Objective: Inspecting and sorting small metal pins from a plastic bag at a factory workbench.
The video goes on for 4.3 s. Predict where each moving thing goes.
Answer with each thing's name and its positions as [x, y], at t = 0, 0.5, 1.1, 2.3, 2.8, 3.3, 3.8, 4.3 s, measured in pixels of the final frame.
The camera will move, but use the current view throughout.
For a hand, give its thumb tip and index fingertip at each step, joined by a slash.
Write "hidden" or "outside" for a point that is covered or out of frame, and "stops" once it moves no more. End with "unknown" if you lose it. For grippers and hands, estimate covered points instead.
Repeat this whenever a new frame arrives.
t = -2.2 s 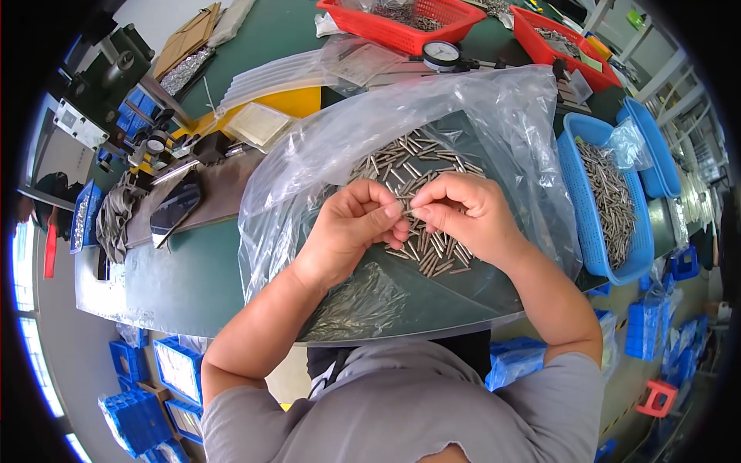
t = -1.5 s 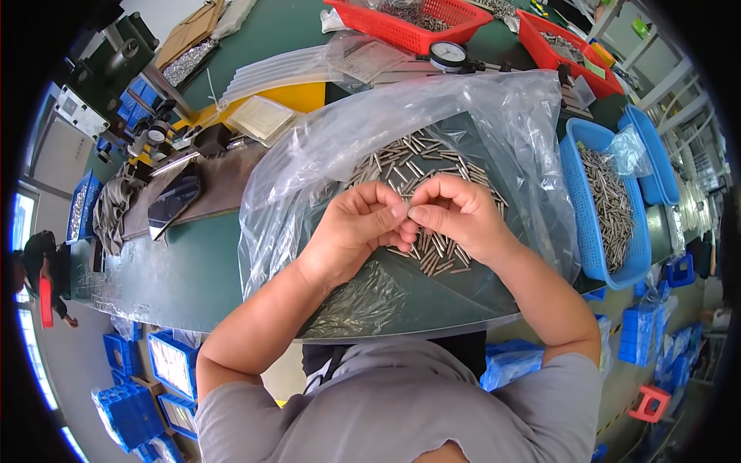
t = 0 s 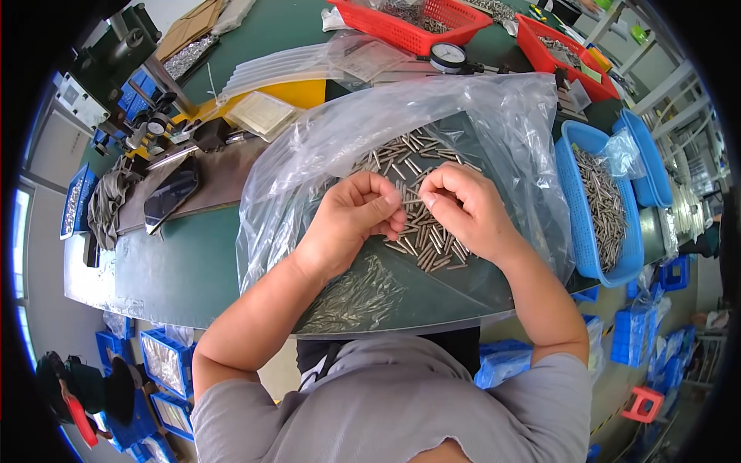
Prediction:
small metal pin: hidden hidden hidden [405, 206] [444, 177] hidden hidden hidden
left hand: [393, 195]/[393, 196] [396, 199]/[397, 202] [384, 182]/[385, 187] [396, 199]/[396, 201] [385, 185]/[387, 190] unknown
right hand: [432, 198]/[432, 196] [412, 209]/[413, 208] [455, 165]/[445, 165] [412, 207]/[418, 207] [450, 169]/[444, 172] [421, 216]/[417, 204] [422, 204]/[429, 201] [410, 212]/[416, 216]

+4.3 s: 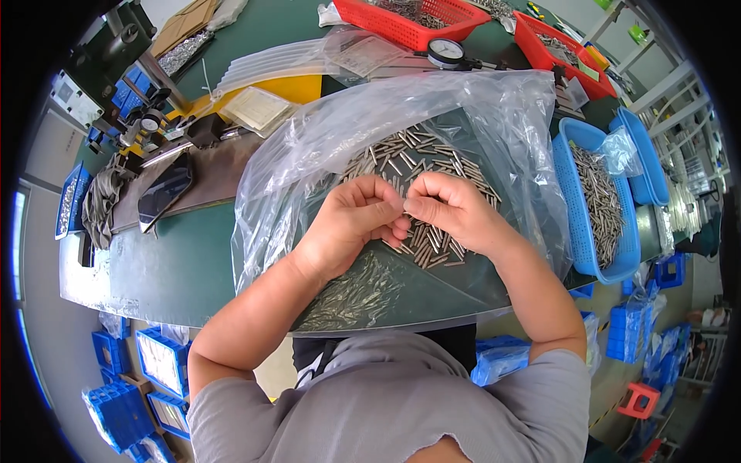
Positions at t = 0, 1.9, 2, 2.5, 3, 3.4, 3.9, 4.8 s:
left hand: [396, 199]/[396, 202] [365, 169]/[371, 174] [368, 167]/[373, 176] [373, 173]/[376, 178] [384, 187]/[389, 187] [390, 193]/[392, 194] [385, 186]/[387, 188] [383, 180]/[386, 187]
right hand: [408, 208]/[414, 212] [413, 218]/[410, 205] [413, 213]/[412, 201] [411, 205]/[415, 200] [416, 195]/[417, 187] [413, 198]/[412, 196] [431, 170]/[429, 172] [429, 199]/[432, 196]

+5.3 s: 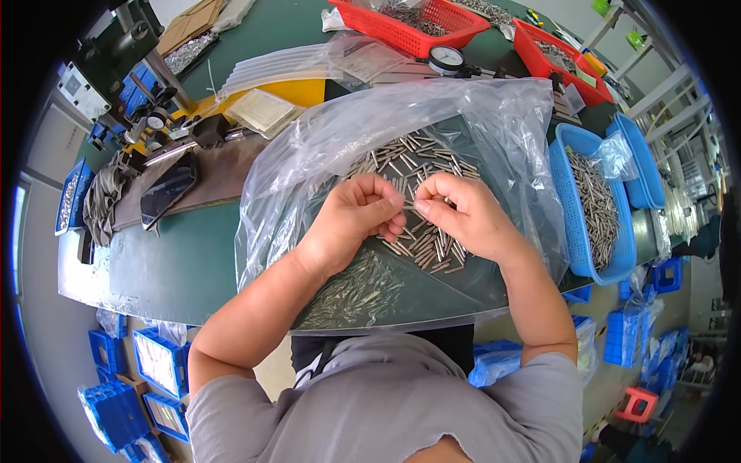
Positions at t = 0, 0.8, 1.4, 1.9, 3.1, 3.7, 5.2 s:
small metal pin: hidden hidden hidden [406, 192] [520, 159] [610, 173] hidden
left hand: [398, 197]/[397, 200] [373, 173]/[377, 179] [375, 175]/[379, 181] [388, 191]/[392, 192] [377, 195]/[379, 196] [377, 179]/[381, 181] [383, 187]/[386, 189]
right hand: [422, 208]/[425, 208] [433, 179]/[429, 184] [412, 202]/[415, 200] [422, 182]/[419, 178] [536, 167]/[537, 162] [606, 180]/[605, 169] [421, 189]/[416, 180]

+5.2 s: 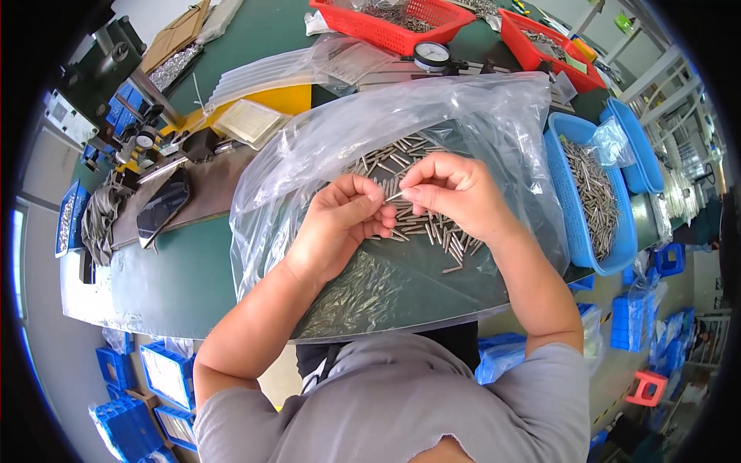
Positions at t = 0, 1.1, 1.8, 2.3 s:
small metal pin: [394, 197] [408, 179] hidden hidden
left hand: [375, 191]/[378, 192] [371, 186]/[376, 192] [361, 178]/[366, 183] [360, 177]/[366, 182]
right hand: [413, 190]/[408, 182] [424, 171]/[419, 172] [401, 234]/[404, 226] [400, 232]/[401, 225]

